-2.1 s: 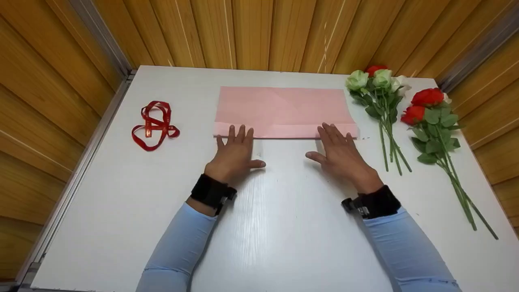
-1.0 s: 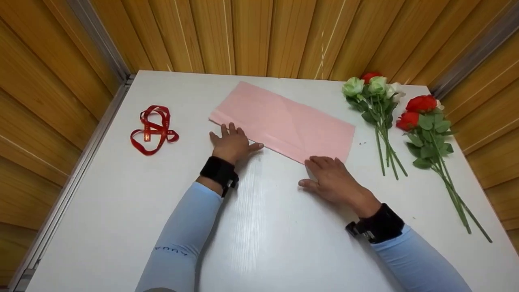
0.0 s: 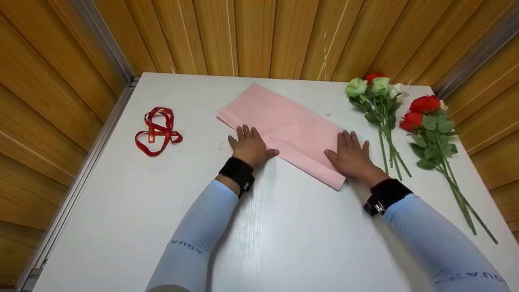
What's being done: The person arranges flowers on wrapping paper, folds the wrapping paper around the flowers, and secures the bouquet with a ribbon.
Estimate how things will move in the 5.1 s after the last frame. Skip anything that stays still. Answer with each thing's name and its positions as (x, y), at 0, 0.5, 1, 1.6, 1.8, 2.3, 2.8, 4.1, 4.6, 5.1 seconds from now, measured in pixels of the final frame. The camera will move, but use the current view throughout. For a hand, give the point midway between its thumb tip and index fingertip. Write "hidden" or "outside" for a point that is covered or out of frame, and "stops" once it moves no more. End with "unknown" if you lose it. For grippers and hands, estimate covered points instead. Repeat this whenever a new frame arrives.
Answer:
pink and blue wrapping paper: (285, 134) (287, 135) (294, 136) (267, 144) (263, 145) (268, 151) (283, 155) stops
left hand: (270, 141) (270, 141) (277, 135) (189, 102) (187, 114) (209, 135) (245, 164) (248, 165) unknown
right hand: (338, 144) (338, 146) (322, 142) (270, 190) (273, 187) (323, 168) (341, 168) (344, 167) (372, 144) (400, 157)

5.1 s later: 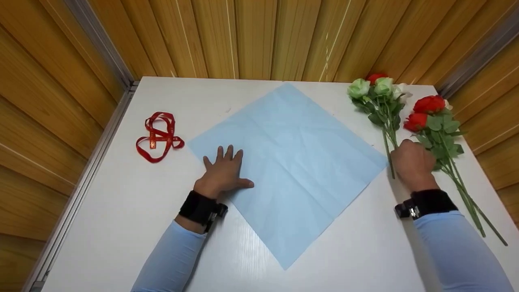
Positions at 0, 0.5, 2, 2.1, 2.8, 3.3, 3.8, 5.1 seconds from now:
pale green rose with bare stem: (389, 120) (395, 107) (269, 111) stops
right hand: (405, 158) (409, 150) (280, 140) (279, 140) (280, 140) (279, 141) (279, 141) (393, 147)

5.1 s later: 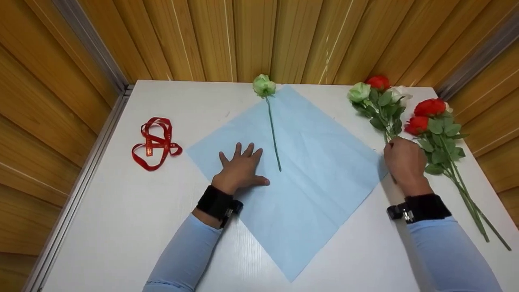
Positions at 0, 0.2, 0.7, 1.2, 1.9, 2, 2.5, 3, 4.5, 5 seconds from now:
pale green rose with leaves: (381, 125) (381, 125) (381, 125) (363, 108) (291, 114) (289, 116) (285, 116) stops
right hand: (396, 152) (406, 155) (410, 157) (379, 145) (295, 143) (293, 144) (288, 145) (288, 145) (380, 145) (392, 153)

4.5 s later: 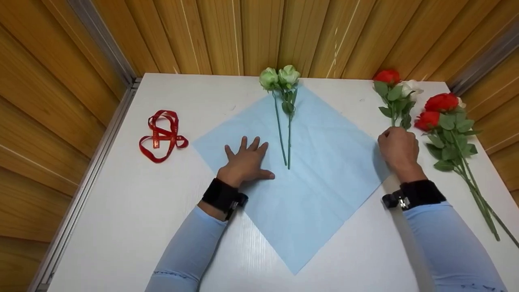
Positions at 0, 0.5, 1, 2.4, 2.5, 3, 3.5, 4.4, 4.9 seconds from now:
red rose with leaves: (393, 116) (393, 117) (391, 111) (304, 112) stops
right hand: (388, 141) (400, 149) (401, 141) (304, 140) (303, 140) (300, 140) (301, 141) (356, 141) (394, 145)

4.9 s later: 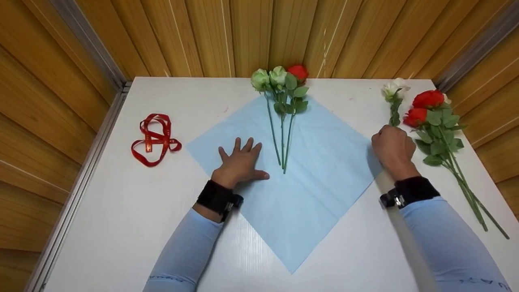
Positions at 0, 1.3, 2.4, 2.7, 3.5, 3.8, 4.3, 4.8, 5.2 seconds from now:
short-stemmed white rose: (395, 115) (332, 90) (305, 104) stops
right hand: (385, 142) (337, 125) (303, 138) (302, 138) (342, 146) (366, 154) (419, 171) (453, 179) (463, 190)

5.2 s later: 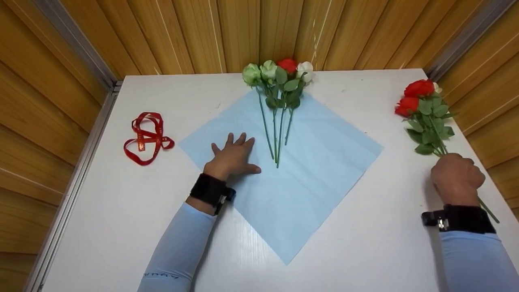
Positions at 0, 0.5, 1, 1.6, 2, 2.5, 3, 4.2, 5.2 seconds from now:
large long-stemmed red rose: (439, 138) (422, 134) (415, 110) (312, 99) (271, 99) (269, 108) stops
small red rose with leaves: (435, 148) (416, 139) (410, 133) stops
right hand: (454, 177) (438, 165) (421, 148) (321, 132) (285, 132) (281, 137) (278, 137) (342, 142) (426, 163)

